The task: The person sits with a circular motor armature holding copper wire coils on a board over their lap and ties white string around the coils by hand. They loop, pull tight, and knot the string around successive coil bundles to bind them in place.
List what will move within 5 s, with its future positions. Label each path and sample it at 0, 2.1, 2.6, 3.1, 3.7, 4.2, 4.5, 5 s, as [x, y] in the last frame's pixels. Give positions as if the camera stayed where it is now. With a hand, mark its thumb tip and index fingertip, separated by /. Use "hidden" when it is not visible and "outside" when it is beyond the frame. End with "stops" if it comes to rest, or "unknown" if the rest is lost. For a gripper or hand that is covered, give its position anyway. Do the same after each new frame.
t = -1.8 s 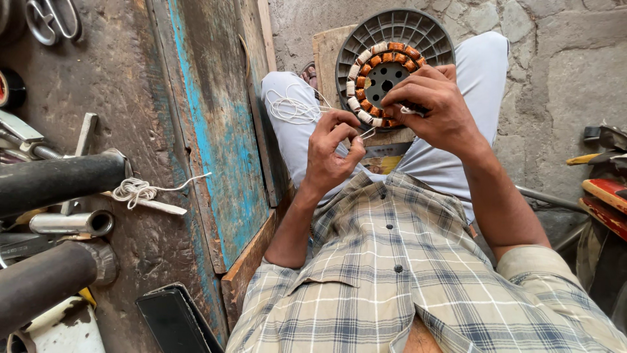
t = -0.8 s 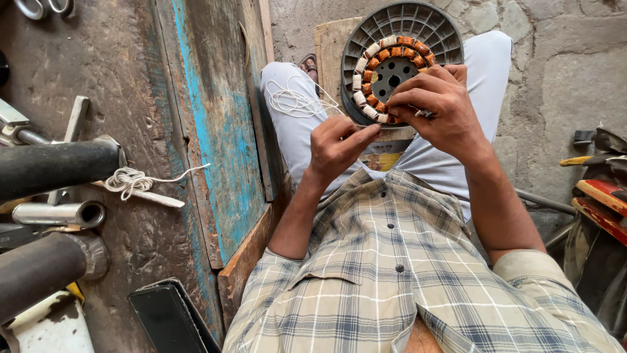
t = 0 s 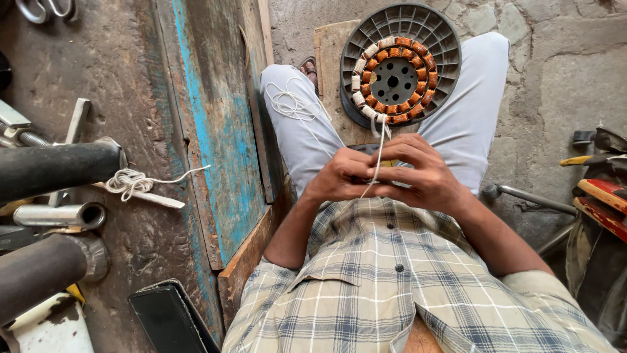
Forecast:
long white binding string: [378, 147] [373, 165] [377, 157] [382, 138] [378, 133] [379, 142] [396, 106] [401, 102]
left hand: [382, 192]/[379, 182] [360, 227]/[371, 206] [364, 225]/[372, 209] [360, 218]/[374, 204] [340, 198]/[360, 193] [366, 185]/[376, 185] [346, 96]/[352, 81] [375, 131]/[375, 119]
right hand: [375, 194]/[370, 169] [441, 143]/[438, 138] [411, 144]/[413, 130] [551, 92]/[580, 67] [494, 131]/[488, 134] [382, 140]/[376, 129] [382, 140]/[384, 137] [390, 119]/[395, 119]

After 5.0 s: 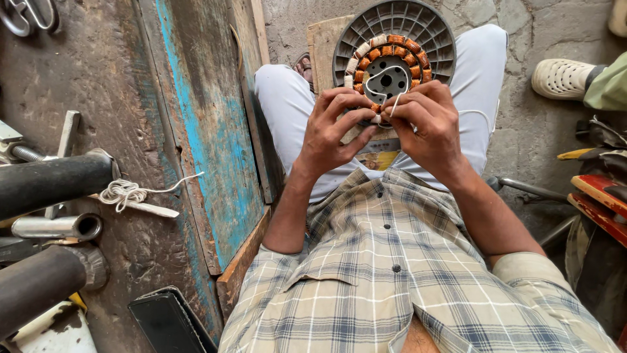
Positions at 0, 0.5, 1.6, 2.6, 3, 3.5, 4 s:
long white binding string: [397, 98] [399, 107] [409, 91] [479, 116] [390, 165] [383, 136] [378, 136]
left hand: [372, 128]/[371, 116] [378, 127]/[373, 117] [387, 136]/[385, 115] [382, 125]/[380, 107] [374, 122]/[375, 109] [377, 119]/[375, 106] [371, 123]/[378, 114]
right hand: [386, 115]/[391, 115] [388, 120]/[395, 116] [437, 86]/[459, 67] [547, 108]/[594, 71] [378, 173]/[381, 166] [391, 164]/[389, 177] [390, 160]/[383, 174]

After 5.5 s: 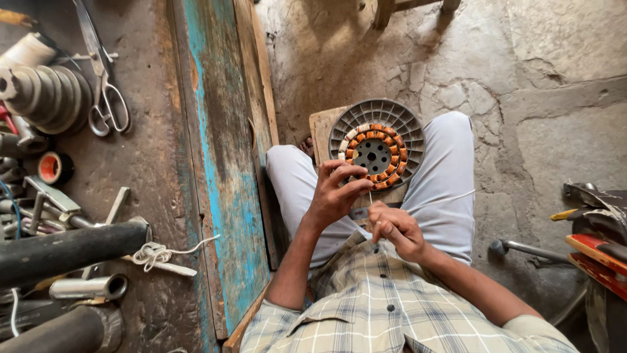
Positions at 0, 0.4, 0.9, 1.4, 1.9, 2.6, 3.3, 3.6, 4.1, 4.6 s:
long white binding string: [371, 199] [367, 197] [413, 222] [382, 204] [376, 218] [362, 192] [334, 181] [302, 178] [338, 177] [325, 186]
left hand: [367, 191]/[368, 184] [363, 187]/[365, 179] [393, 229]/[391, 226] [319, 206]/[324, 211] [370, 227]/[371, 219] [332, 193]/[336, 190] [271, 177]/[281, 179] [371, 219]/[368, 192] [303, 178]/[284, 164] [272, 191]/[285, 189]
right hand: [385, 226]/[380, 241] [366, 237]/[366, 242] [441, 220]/[440, 221] [482, 194]/[482, 186] [394, 221]/[395, 211] [411, 200]/[413, 193] [425, 189]/[428, 182] [398, 212]/[400, 205] [412, 200]/[414, 194] [429, 191]/[431, 185]

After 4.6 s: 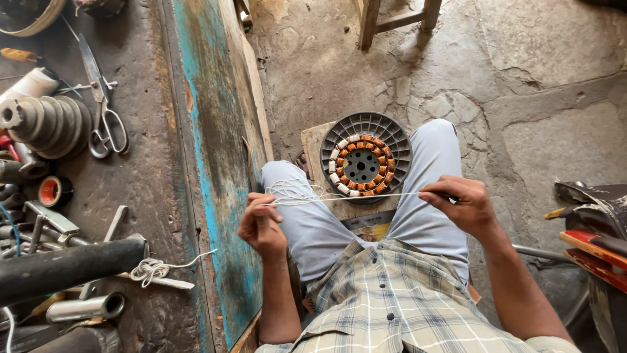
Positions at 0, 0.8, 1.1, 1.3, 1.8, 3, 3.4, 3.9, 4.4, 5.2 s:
long white binding string: [318, 199] [323, 200] [317, 195] [304, 193] [310, 195] [311, 199] [313, 199] [312, 198] stops
left hand: [267, 207]/[279, 204] [349, 268]/[352, 268] [354, 221]/[353, 208] [365, 223]/[361, 208] [361, 212]/[357, 208] [359, 215]/[349, 209] [347, 209]/[344, 210] [360, 213]/[356, 210] [351, 211]/[348, 202] [367, 216]/[364, 209]
right hand: [420, 198]/[421, 192] [504, 144]/[498, 138] [466, 161]/[460, 156] [382, 218]/[376, 209] [381, 213]/[381, 207] [392, 197]/[402, 197] [391, 204]/[402, 205] [390, 208]/[401, 209] [391, 206]/[394, 204] [382, 179]/[386, 168]

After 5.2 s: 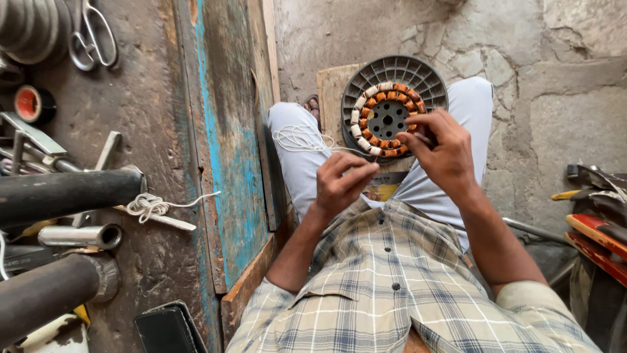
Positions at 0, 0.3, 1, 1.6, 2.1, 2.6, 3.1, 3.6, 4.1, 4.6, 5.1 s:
long white binding string: [318, 145] [328, 146] [369, 160] [372, 162] [376, 161] [444, 148] [464, 140] [422, 150] [459, 144] [370, 154] [384, 160]
left hand: [378, 174]/[376, 167] [379, 187]/[375, 180] [379, 212]/[391, 197] [376, 188]/[384, 185] [379, 184]/[383, 181] [378, 178]/[382, 175] [376, 177]/[381, 173] [373, 176]/[376, 166] [371, 188]/[379, 181] [365, 165]/[371, 154] [384, 171]/[387, 158]
right hand: [401, 137]/[408, 126] [385, 199]/[386, 192] [429, 206]/[423, 199] [415, 194]/[411, 172] [466, 146]/[478, 127] [571, 117]/[601, 96] [601, 113]/[598, 104] [494, 147]/[483, 150] [606, 111]/[608, 106] [380, 177]/[381, 166] [374, 173]/[379, 164]

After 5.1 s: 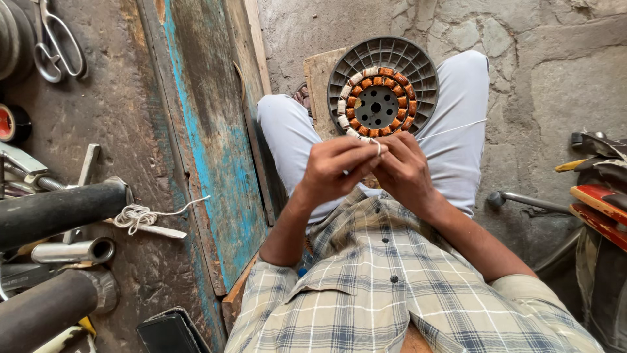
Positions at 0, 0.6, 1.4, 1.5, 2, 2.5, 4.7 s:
long white binding string: [377, 146] [382, 127] [386, 122] [384, 120] [380, 111] [392, 160] [439, 155]
left hand: [378, 157]/[379, 145] [368, 148]/[367, 139] [375, 149]/[370, 140] [374, 147]/[369, 139] [377, 150]/[377, 142] [380, 153]/[375, 139] [363, 169]/[362, 168]
right hand: [368, 160]/[373, 151] [380, 149]/[386, 147] [381, 141]/[390, 138] [382, 140]/[389, 137] [383, 125]/[388, 121] [420, 177]/[415, 172] [562, 150]/[545, 145]

